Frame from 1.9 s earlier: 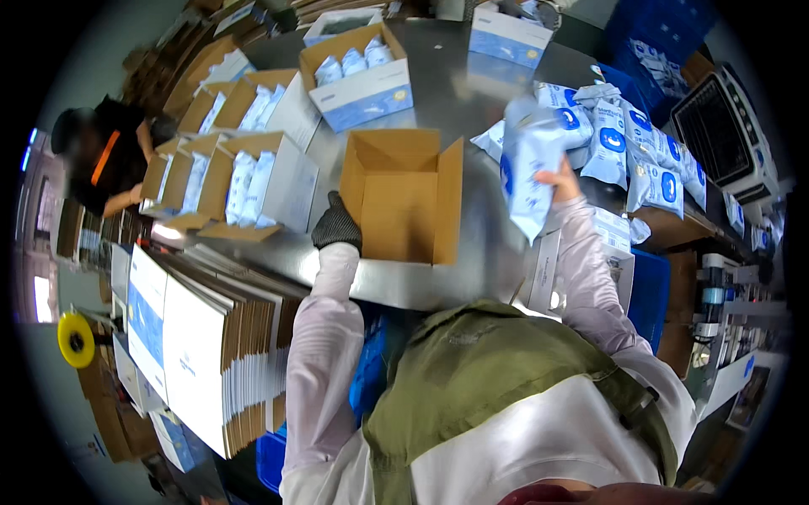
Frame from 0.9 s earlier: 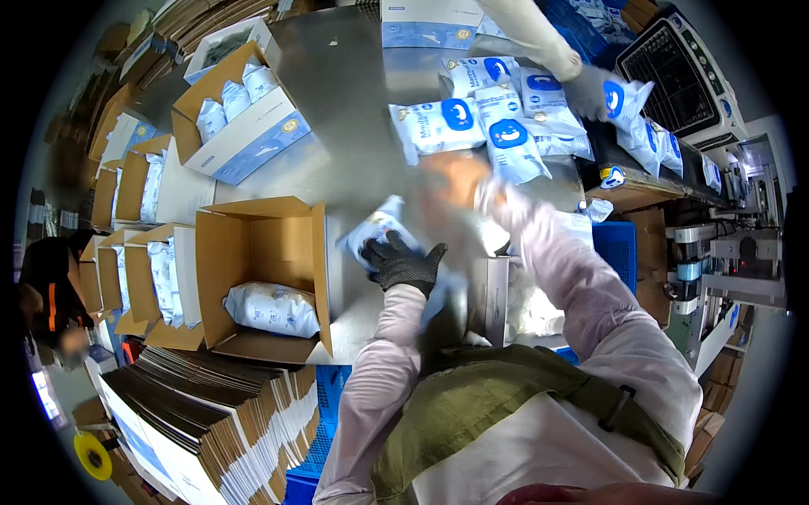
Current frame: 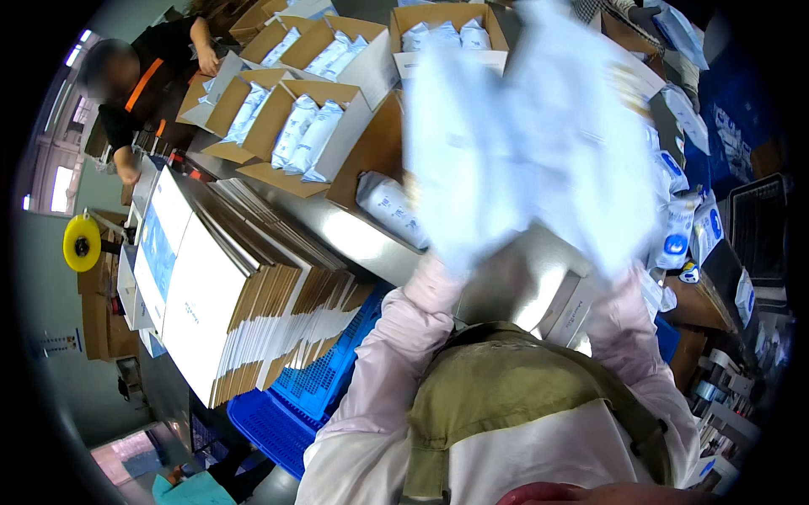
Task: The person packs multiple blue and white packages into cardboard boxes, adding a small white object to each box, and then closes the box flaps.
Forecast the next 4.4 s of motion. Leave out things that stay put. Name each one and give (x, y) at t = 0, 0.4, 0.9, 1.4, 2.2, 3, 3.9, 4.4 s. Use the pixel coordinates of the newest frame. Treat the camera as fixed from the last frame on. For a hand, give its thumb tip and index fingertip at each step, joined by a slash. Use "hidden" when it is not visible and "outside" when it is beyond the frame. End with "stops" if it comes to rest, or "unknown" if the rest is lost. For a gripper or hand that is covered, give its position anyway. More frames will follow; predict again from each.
white and blue cardboard box: (379, 177) (379, 177) (425, 190) (485, 234) (506, 238) (463, 201) (368, 118) (368, 118)
white and blue cardboard box: hidden hidden hidden hidden (202, 283) (190, 264) (518, 206) (500, 245)
blue and white wipes pack: (392, 208) (392, 208) (405, 220) (465, 245) (469, 246) (441, 175) (341, 120) (341, 120)
blue and white wipes pack: (465, 151) (406, 178) (453, 208) (514, 252) (509, 248) (464, 203) (358, 128) (358, 128)
blue and white wipes pack: (588, 139) (428, 146) (475, 183) (544, 242) (543, 240) (490, 229) (375, 136) (375, 136)
small white disc: hidden hidden hidden (618, 332) (507, 268) hidden hidden hidden
left hand: (480, 203)/(460, 181) (471, 202)/(448, 171) (468, 264)/(480, 233) (485, 313)/(509, 291) (494, 323)/(508, 299) (257, 285)/(217, 255) (377, 187)/(385, 167) (424, 312)/(448, 251)
right hand: (562, 205)/(564, 158) (463, 172)/(465, 154) (584, 333)/(620, 311) (610, 333)/(623, 324) (566, 269)/(575, 240) (523, 231)/(519, 225) (629, 157)/(629, 149) (523, 187)/(551, 147)

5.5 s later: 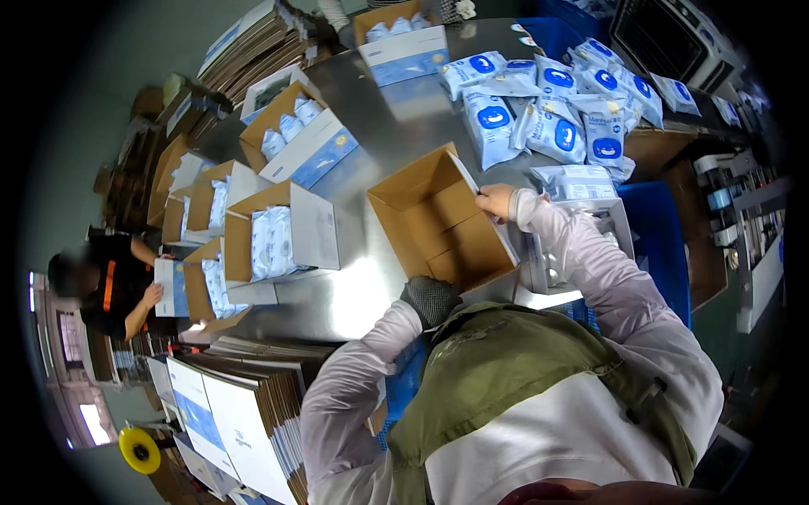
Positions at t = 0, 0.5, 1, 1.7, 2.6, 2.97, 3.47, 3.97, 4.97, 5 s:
white and blue cardboard box: (445, 225) (379, 234) (392, 229) (364, 207) (353, 204) (353, 204) (353, 204) (353, 204) (416, 237) (416, 235)
blue and white wipes pack: (490, 126) (490, 126) (465, 109) (359, 248) (355, 245) (355, 245) (355, 245) (355, 245) (379, 248) (379, 246)
blue and white wipes pack: hidden (542, 131) (542, 131) (542, 131) (426, 166) (437, 188) (473, 117) (337, 214) (418, 223) (418, 222)
blue and white wipes pack: hidden (590, 131) (590, 131) (590, 131) (573, 155) (482, 148) (503, 81) (341, 183) (459, 223) (459, 221)
left hand: (457, 304)/(447, 295) (328, 259)/(318, 247) (330, 246)/(323, 239) (301, 228)/(292, 223) (468, 189)/(425, 174) (454, 202)/(404, 202) (462, 144)/(403, 129) (377, 188)/(345, 196) (457, 251)/(431, 220) (457, 250)/(432, 219)
right hand: (477, 198)/(481, 202) (444, 231)/(445, 227) (480, 113)/(478, 83) (493, 154)/(476, 133) (552, 160)/(537, 139) (465, 144)/(472, 114) (508, 137)/(494, 106) (378, 191)/(368, 165) (571, 252)/(574, 244) (568, 252)/(572, 243)

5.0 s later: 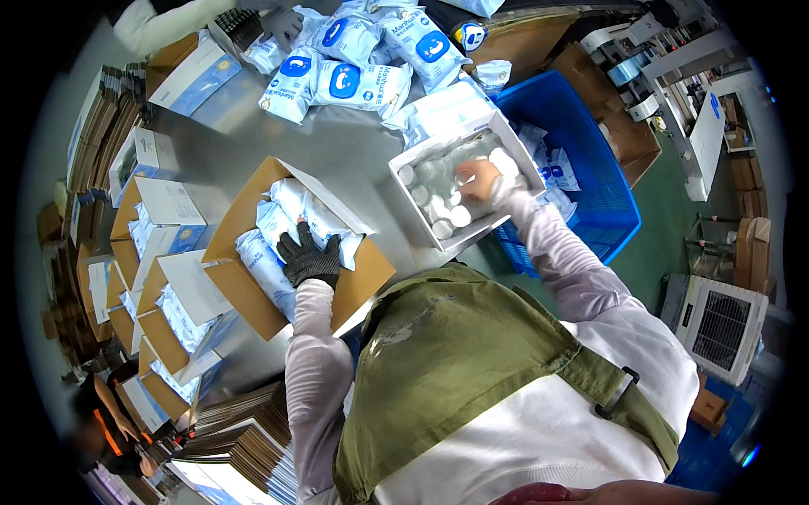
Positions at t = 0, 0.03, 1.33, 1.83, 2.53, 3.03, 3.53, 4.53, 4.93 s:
white and blue cardboard box: (291, 246) (290, 245) (292, 252) (288, 250) (219, 314) (182, 354) stops
white and blue cardboard box: hidden hidden (232, 493) (232, 493) (218, 497) outside (243, 303) (260, 228) (309, 232)
blue and white wipes pack: (265, 271) (264, 270) (277, 272) (272, 274) (209, 325) (181, 364) stops
blue and white wipes pack: (284, 234) (284, 232) (284, 253) (283, 253) (219, 312) (186, 355) stops
blue and white wipes pack: (316, 218) (316, 217) (316, 220) (314, 221) (239, 290) (202, 346) stops
small white disc: (458, 192) (455, 199) (472, 185) (364, 177) hidden hidden hidden hidden hidden
left hand: (336, 240)/(298, 221) (336, 239)/(299, 220) (364, 316)/(344, 296) (359, 314)/(343, 296) (262, 458)/(227, 464) outside (219, 355)/(209, 335) (243, 293)/(244, 274) (350, 301)/(344, 297)
right hand: (462, 186)/(464, 176) (459, 187)/(461, 176) (464, 183)/(463, 166) (376, 167)/(368, 154) (224, 270)/(239, 273) (106, 263)/(110, 255) (276, 230)/(237, 182) (375, 228)/(356, 184) (324, 210)/(340, 189)

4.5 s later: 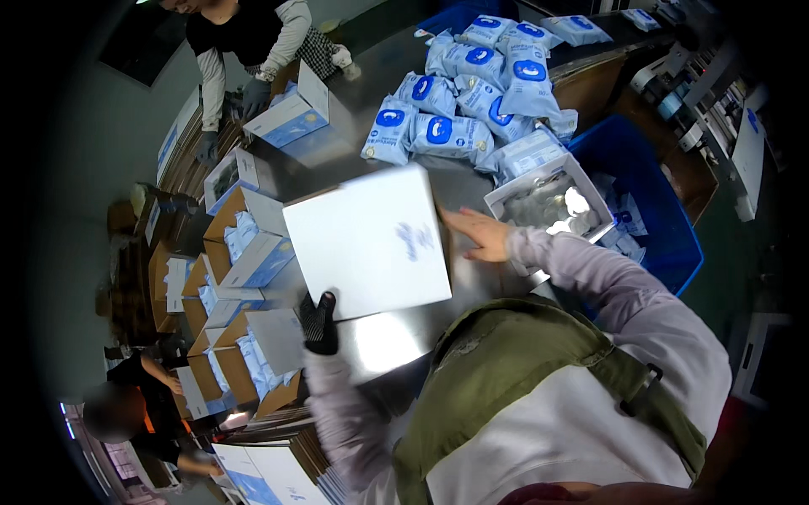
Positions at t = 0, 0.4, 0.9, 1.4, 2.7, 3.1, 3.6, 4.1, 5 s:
white and blue cardboard box: (369, 244) (410, 253) (348, 281) (341, 274) (298, 289) (298, 289) (298, 289) (375, 295) (404, 275)
blue and white wipes pack: (451, 136) (451, 136) (451, 136) (414, 170) (319, 316) (319, 316) (319, 316) (357, 325) (372, 300)
blue and white wipes pack: (391, 130) (391, 130) (391, 130) (391, 130) (407, 217) (382, 209) (311, 286) (365, 285) (391, 265)
blue and white wipes pack: (427, 93) (427, 93) (427, 93) (427, 93) (413, 103) (393, 175) (287, 272) (384, 255) (427, 248)
left hand: (342, 302)/(343, 289) (440, 319)/(434, 316) (310, 317)/(301, 314) (306, 311)/(300, 309) (430, 218)/(384, 203) (416, 212)/(359, 223) (344, 256)/(328, 269) (428, 272)/(383, 264) (439, 279)/(412, 256)
right hand: (467, 253)/(451, 215) (424, 236)/(436, 221) (409, 259)/(417, 256) (430, 176)/(416, 141) (417, 120)/(410, 90) (412, 165)/(388, 153) (302, 257)/(296, 245) (531, 210)/(525, 189) (540, 197)/(541, 197)

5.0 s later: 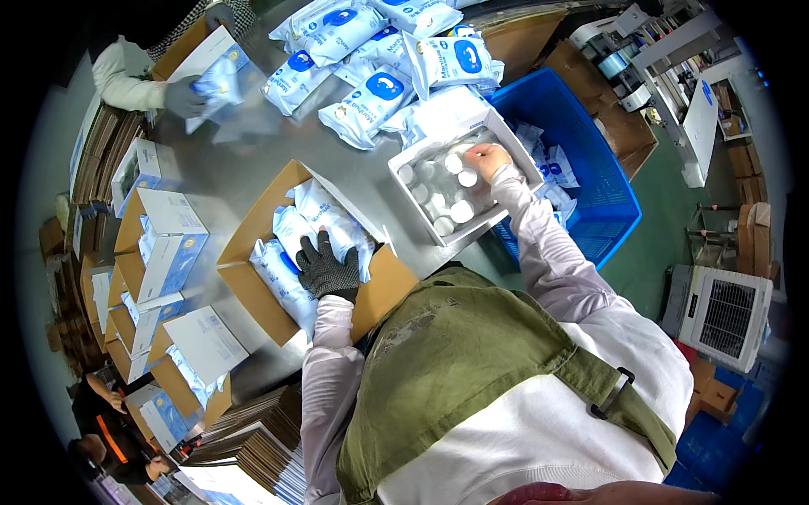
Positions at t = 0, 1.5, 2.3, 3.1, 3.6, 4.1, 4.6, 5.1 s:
white and blue cardboard box: (313, 252) (317, 257) (204, 337) (170, 380) stops
white and blue cardboard box: hidden (237, 499) outside (243, 280) (276, 329) (251, 268) (260, 289) (257, 286)
blue and white wipes pack: (283, 284) (283, 285) (187, 359) (159, 394) stops
blue and white wipes pack: (301, 240) (306, 256) (194, 343) hidden hidden hidden hidden hidden
blue and white wipes pack: (334, 221) (297, 246) (194, 353) hidden hidden hidden hidden hidden
blue and white wipes pack: hidden hidden hidden hidden (354, 110) (354, 110) (354, 110) (286, 96)
left hand: (351, 253)/(320, 230) (284, 317)/(251, 312) outside (216, 359)/(200, 357) (268, 339)/(238, 329) (310, 333)/(306, 315) (236, 338)/(230, 334) (235, 336)/(227, 337)
right hand: (464, 155)/(466, 155) (305, 258)/(301, 244) (199, 311)/(208, 322) (267, 151)/(265, 125) (279, 296)/(236, 273) (335, 184)/(327, 167) (327, 256)/(333, 244) (329, 123)/(300, 86)

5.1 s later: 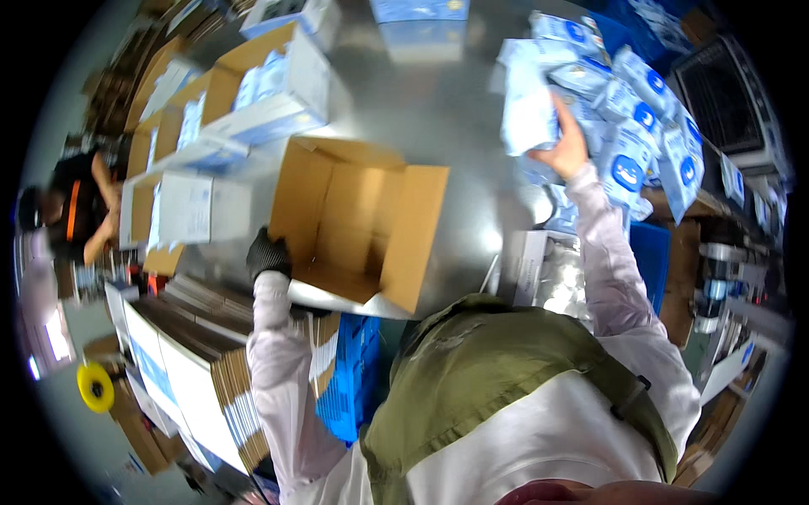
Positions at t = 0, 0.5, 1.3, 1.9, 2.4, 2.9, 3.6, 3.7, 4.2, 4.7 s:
white and blue cardboard box: (351, 221) (354, 212) (312, 213) (312, 213) (312, 213) (302, 206) (387, 237) (413, 252) (439, 264) (465, 296)
blue and white wipes pack: (528, 101) (341, 252) (297, 244) (297, 244) (297, 244) (293, 244) (368, 276) (388, 285) (410, 295) (419, 300)
blue and white wipes pack: hidden hidden (530, 144) (453, 143) (302, 190) (294, 202) (375, 235) (404, 246) (438, 261) (449, 275)
blue and white wipes pack: hidden hidden (592, 156) (535, 138) (324, 165) (302, 168) (389, 193) (423, 209) (459, 214) (480, 251)
small white disc: hidden hidden hidden hidden hidden hidden (590, 261) (595, 262) (512, 287) hidden
left hand: (284, 237)/(273, 230) (286, 223)/(278, 218) (545, 149)/(493, 136) (476, 180)/(439, 140) (344, 220)/(326, 214) (270, 183)/(256, 178) (367, 184)/(363, 160) (400, 189)/(396, 165) (443, 221)/(444, 194) (386, 281)/(374, 251)
right hand: (534, 154)/(542, 102) (361, 236)/(351, 205) (583, 175)/(609, 152) (564, 172)/(546, 107) (358, 181)/(355, 168) (584, 266)/(597, 235) (592, 265)/(594, 261) (599, 264)/(599, 260) (515, 295)/(516, 278) (573, 283)/(577, 273)

